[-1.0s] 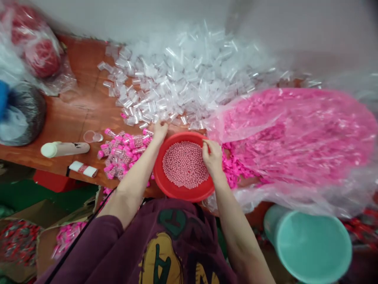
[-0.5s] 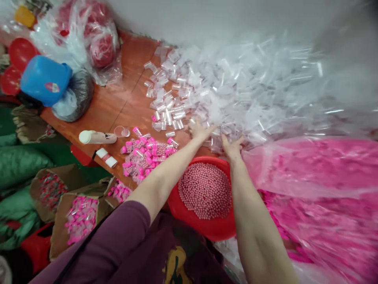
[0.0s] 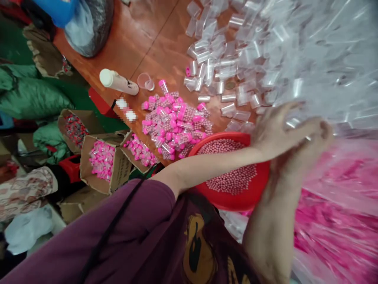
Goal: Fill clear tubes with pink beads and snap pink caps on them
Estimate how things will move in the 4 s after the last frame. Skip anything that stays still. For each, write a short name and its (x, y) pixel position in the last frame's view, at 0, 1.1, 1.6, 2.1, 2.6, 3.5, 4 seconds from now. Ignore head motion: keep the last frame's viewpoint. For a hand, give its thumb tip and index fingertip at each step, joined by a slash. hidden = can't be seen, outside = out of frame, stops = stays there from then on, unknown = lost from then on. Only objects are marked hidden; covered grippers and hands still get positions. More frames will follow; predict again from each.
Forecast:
handful of empty clear tubes: (298, 128) (216, 167) stops
bunch of bead-filled tubes with pink caps: hidden (155, 145) (149, 141) (127, 146) (113, 146) (107, 151) (107, 151)
bunch of bead-filled tubes with pink caps: hidden hidden hidden (138, 121) (138, 121) (144, 134) (135, 150)
left hand: (290, 136)/(287, 118) (196, 134)/(193, 121) (186, 133)/(181, 122) (163, 136)/(159, 130) (134, 137)/(135, 135) (150, 130)/(147, 126) (136, 150)/(134, 148)

